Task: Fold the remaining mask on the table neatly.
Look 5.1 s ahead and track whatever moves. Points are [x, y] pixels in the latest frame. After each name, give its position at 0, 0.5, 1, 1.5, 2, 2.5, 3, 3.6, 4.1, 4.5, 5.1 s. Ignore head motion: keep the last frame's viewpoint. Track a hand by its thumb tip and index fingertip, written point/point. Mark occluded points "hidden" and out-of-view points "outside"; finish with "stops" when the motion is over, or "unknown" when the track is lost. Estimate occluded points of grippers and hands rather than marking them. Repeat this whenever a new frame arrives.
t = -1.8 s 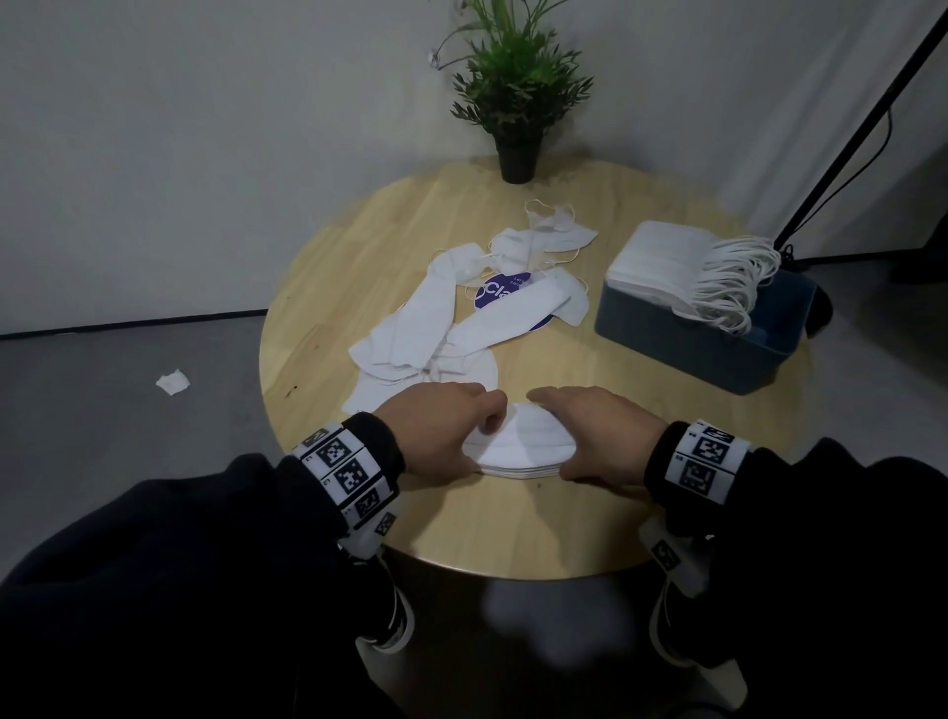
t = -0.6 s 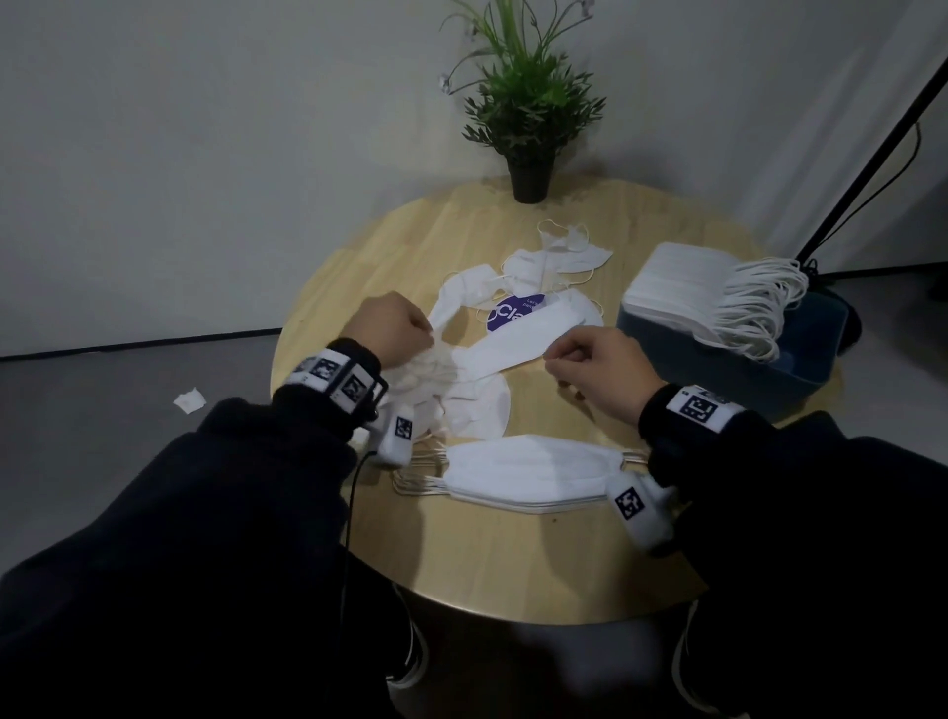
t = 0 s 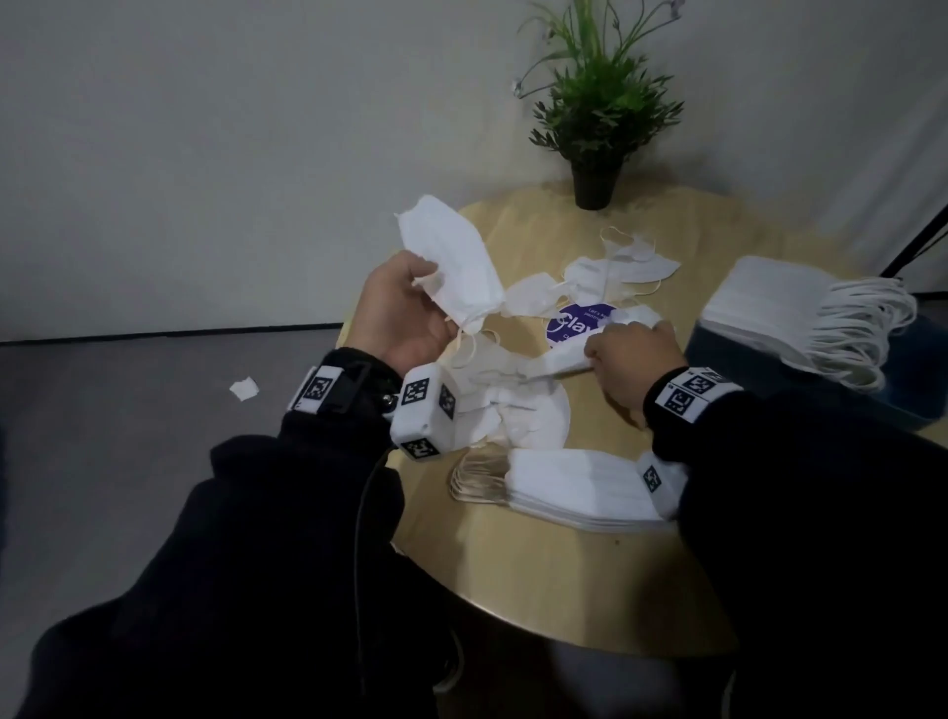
long white mask: [450, 261] [478, 292] [492, 298] [513, 301] [565, 304] [588, 312] [562, 331] [502, 356] [604, 408] [596, 477] [603, 485]
long white mask: [578, 351] [568, 375] [573, 384] [621, 307] [646, 304] [615, 270] hidden hidden hidden hidden hidden
left hand: [444, 280]/[457, 269] [475, 295]/[479, 286] [486, 298]/[493, 287] [509, 305]/[514, 291] [555, 298]/[558, 282] [583, 315]/[586, 298] [537, 275]/[542, 277] [399, 260]/[376, 288] [432, 371]/[433, 341] [435, 445]/[429, 425] [455, 454]/[444, 439]
right hand: [610, 357]/[599, 364] [602, 397]/[596, 384] [605, 392]/[590, 386] [625, 295]/[617, 288] [653, 292]/[642, 297] [623, 288]/[596, 301] [576, 374]/[571, 332] [640, 416]/[642, 426] [795, 429]/[783, 409] [761, 487]/[743, 474] [767, 495]/[744, 484]

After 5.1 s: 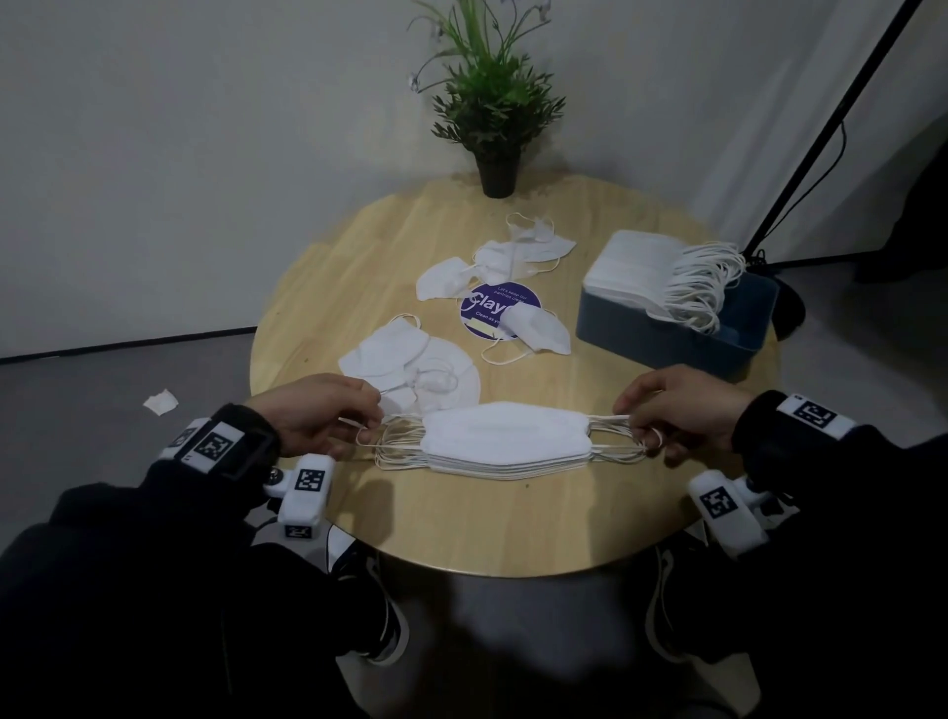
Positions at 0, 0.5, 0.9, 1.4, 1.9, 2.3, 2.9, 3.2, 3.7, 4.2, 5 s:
stack of long white masks: [505, 461] [508, 440] [511, 442] [509, 444] [521, 430] [522, 428] [483, 418] [482, 415] [469, 352] [510, 335] [626, 273]
left hand: [375, 424]/[361, 410] [473, 477]/[479, 403] [466, 473]/[475, 423] [502, 459]/[493, 399] [491, 444]/[487, 413] [524, 462]/[510, 411] [494, 426]/[487, 419] [499, 419]/[492, 411] [491, 338]/[484, 330] [526, 346]/[523, 327] [480, 333]/[497, 339]
right hand: [643, 427]/[626, 421] [550, 474]/[526, 374] [560, 458]/[522, 392] [563, 469]/[537, 418] [536, 464]/[529, 399] [530, 443]/[531, 419] [592, 320]/[625, 330] [587, 315]/[609, 324] [528, 350]/[507, 313] [540, 270]/[516, 253] [653, 223]/[648, 217]

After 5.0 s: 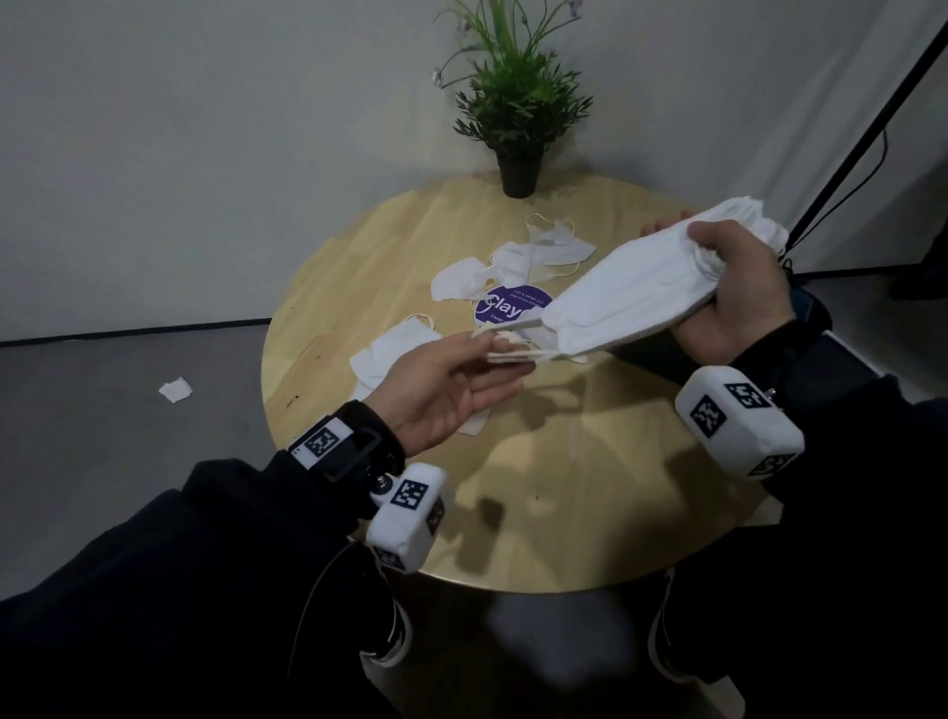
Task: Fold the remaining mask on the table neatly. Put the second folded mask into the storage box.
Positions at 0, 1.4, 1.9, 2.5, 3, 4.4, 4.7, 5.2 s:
stack of long white masks: [652, 285] [556, 356] [443, 236] [424, 225] [443, 251] [554, 309] [554, 312] [573, 340]
dark teal storage box: [674, 345] [674, 345] [674, 345] [642, 333] [552, 389] [565, 409] [576, 404] [576, 404]
narrow folded white mask: hidden hidden [541, 323] hidden hidden hidden [487, 306] [487, 306]
left hand: [496, 341]/[513, 348] [517, 406]/[544, 371] [438, 293]/[442, 247] [423, 282]/[423, 237] [441, 306]/[438, 258] [531, 344]/[526, 324] [532, 340]/[513, 336] [506, 343]/[527, 352]
right hand: [683, 233]/[678, 226] [551, 293]/[543, 292] [511, 349]/[519, 348] [587, 315]/[648, 252] [533, 454]/[517, 344] [543, 426]/[521, 358] [559, 304]/[567, 267] [621, 330]/[613, 320]

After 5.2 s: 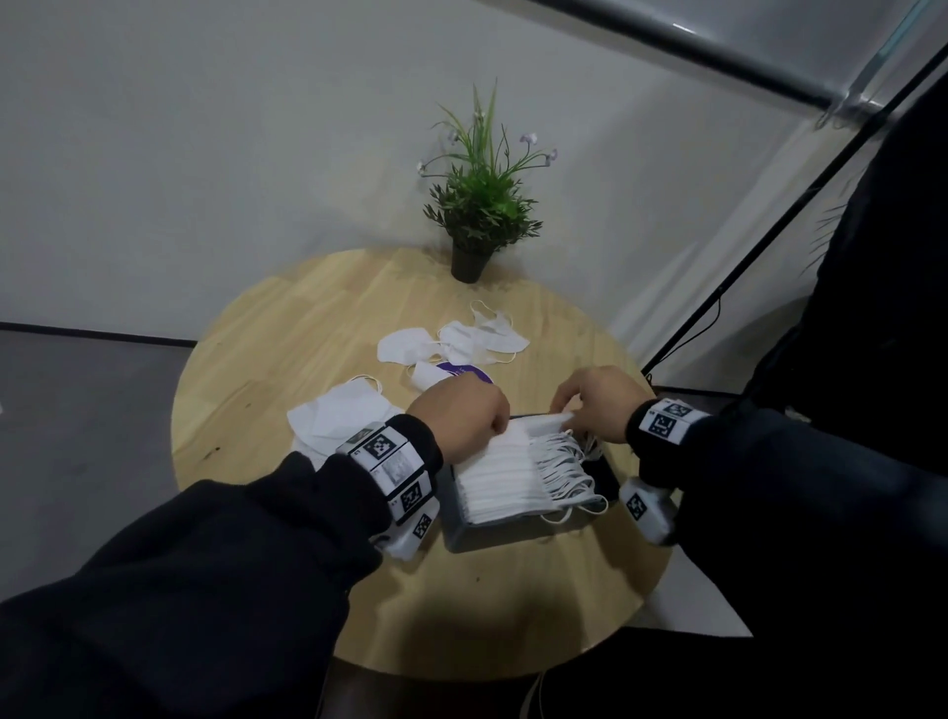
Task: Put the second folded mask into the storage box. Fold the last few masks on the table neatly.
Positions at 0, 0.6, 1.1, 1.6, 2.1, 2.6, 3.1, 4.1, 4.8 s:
dark teal storage box: [527, 489] [525, 482] [573, 446] [595, 421] stops
white fold-flat mask: hidden hidden hidden hidden [411, 463] [450, 438] [505, 408] [507, 440] [500, 439]
white fold-flat mask: [345, 409] [345, 409] [345, 409] [345, 409] [360, 411] [358, 419] [387, 347] [482, 427] [478, 425]
left hand: [470, 426]/[487, 436] [457, 411]/[480, 423] [514, 439]/[522, 427] [477, 400]/[488, 394] [334, 435]/[339, 411] [342, 435]/[353, 419] [360, 343]/[372, 352] [486, 435]/[479, 389] [464, 396]/[471, 385]
right hand: [564, 427]/[557, 417] [570, 438]/[563, 429] [651, 436]/[623, 443] [614, 379]/[642, 359] [418, 482]/[430, 457] [458, 450]/[469, 411] [512, 414]/[505, 416] [502, 437]/[495, 422] [506, 424]/[510, 441]

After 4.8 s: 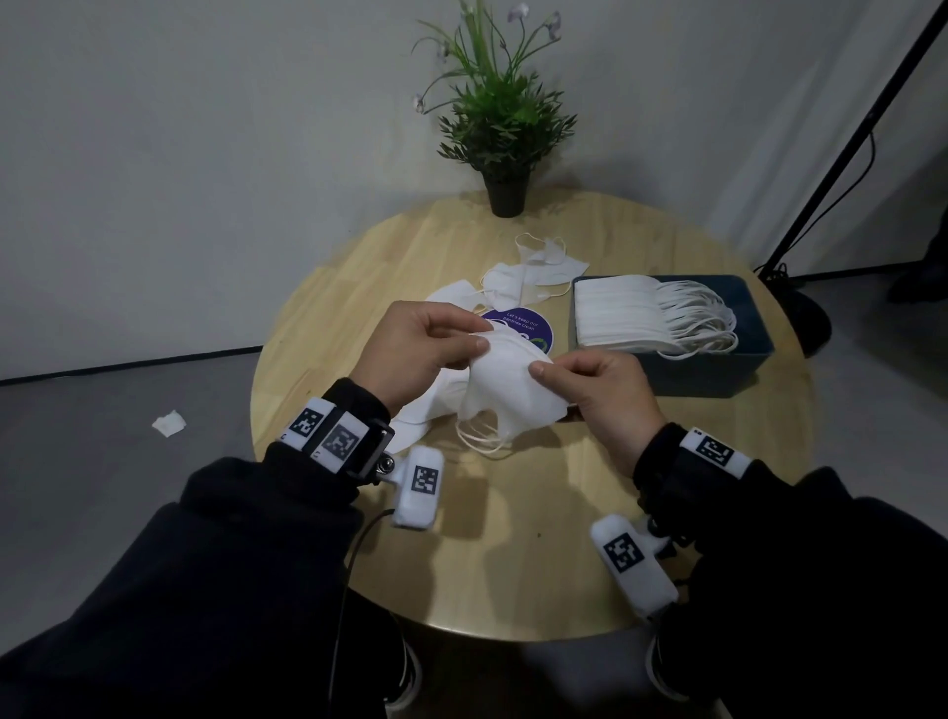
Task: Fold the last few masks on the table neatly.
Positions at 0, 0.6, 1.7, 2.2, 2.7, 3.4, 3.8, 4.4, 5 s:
white fold-flat mask: [521, 385] [522, 387] [513, 387] [512, 402] [523, 416] [515, 471] stops
white fold-flat mask: [499, 374] [502, 375] [501, 380] [502, 393] [515, 413] [510, 469] stops
white fold-flat mask: [408, 384] [408, 384] [408, 384] [408, 384] [408, 384] [408, 384] [417, 392] [426, 377] [531, 364]
left hand: [479, 345]/[485, 332] [486, 365]/[488, 337] [480, 368]/[485, 340] [482, 375]/[488, 342] [459, 441]/[467, 411] [467, 467]/[451, 452] [401, 399]/[390, 377] [412, 343]/[410, 355] [395, 470]/[392, 442]
right hand: [534, 367]/[540, 385] [537, 369]/[538, 377] [532, 375]/[531, 373] [533, 384]/[529, 382] [555, 400]/[553, 394] [554, 436]/[560, 435] [519, 412]/[513, 416] [451, 399]/[464, 360] [533, 364]/[528, 368]

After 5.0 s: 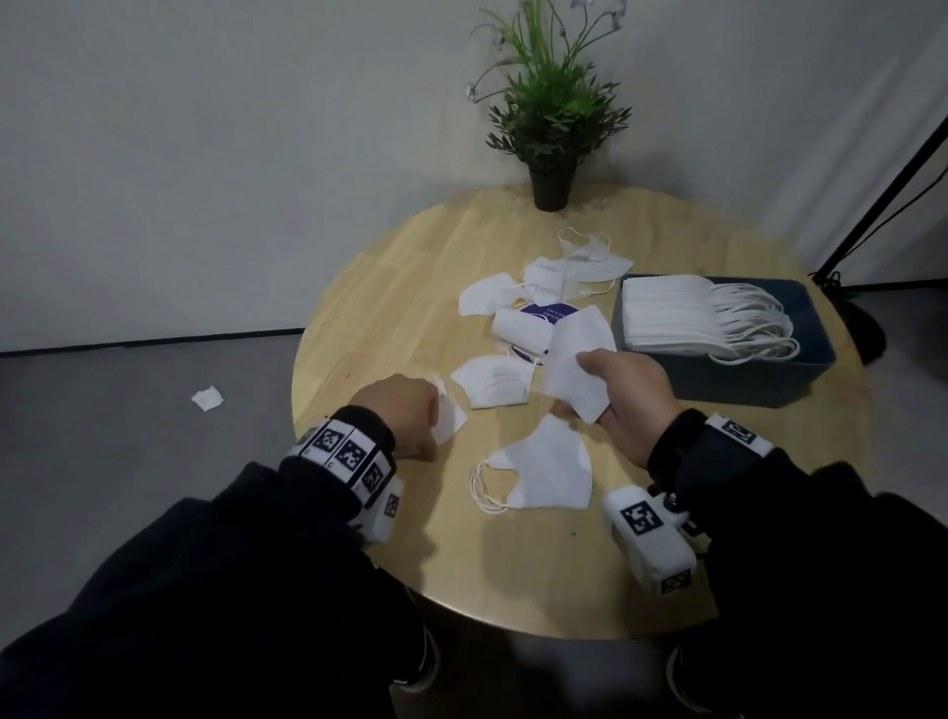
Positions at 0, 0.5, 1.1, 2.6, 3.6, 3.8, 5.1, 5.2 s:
white fold-flat mask: [578, 360] [588, 360] [545, 363] [545, 398] [537, 398] [535, 398] [551, 457] [551, 460]
white fold-flat mask: [444, 415] [481, 342] [481, 342] [531, 384] [526, 389] [526, 390] [545, 457] [546, 460]
left hand: [432, 457]/[429, 430] [444, 340]/[450, 344] [453, 326]/[477, 318] [514, 367]/[518, 353] [514, 353]/[514, 351] [512, 354]/[512, 352] [485, 463]/[485, 443] [487, 461]/[488, 446]
right hand: [578, 360]/[572, 364] [590, 359]/[577, 368] [576, 377]/[558, 346] [554, 387]/[550, 366] [557, 385]/[557, 382] [554, 384]/[553, 382] [586, 448]/[589, 441] [587, 450]/[589, 442]

